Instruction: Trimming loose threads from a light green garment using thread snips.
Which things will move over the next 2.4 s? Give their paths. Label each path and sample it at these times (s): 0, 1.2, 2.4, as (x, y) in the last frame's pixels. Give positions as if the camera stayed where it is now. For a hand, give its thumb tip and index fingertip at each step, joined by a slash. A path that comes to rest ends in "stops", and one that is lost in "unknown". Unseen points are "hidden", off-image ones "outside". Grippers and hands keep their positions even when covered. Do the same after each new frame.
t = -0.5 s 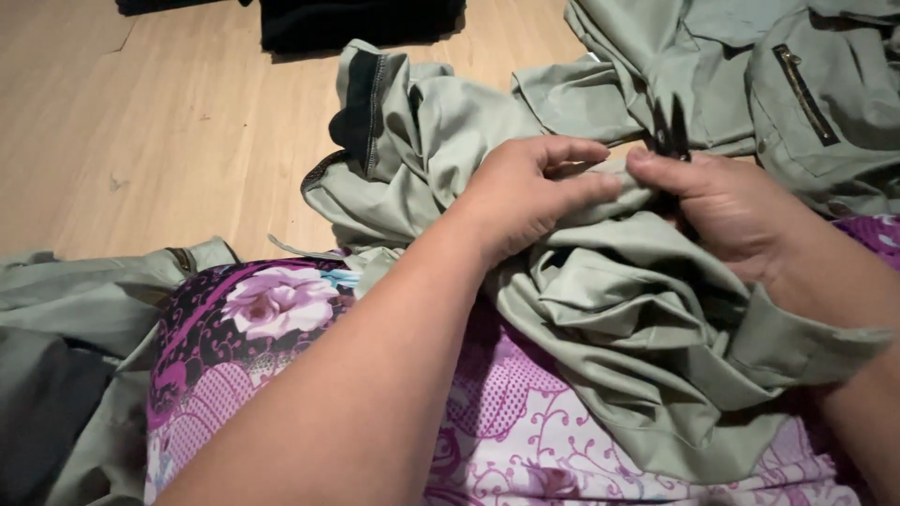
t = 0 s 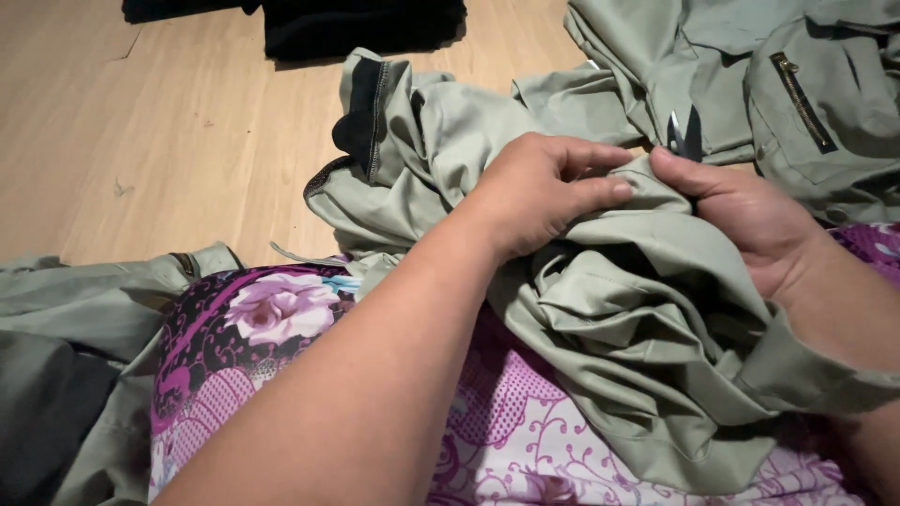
black thread snips: (686, 145) (662, 176) (629, 201)
left hand: (632, 192)/(633, 160) (617, 205)/(603, 196) (606, 204)/(590, 205)
right hand: (651, 158)/(609, 184) (619, 195)/(615, 172) (635, 212)/(625, 193)

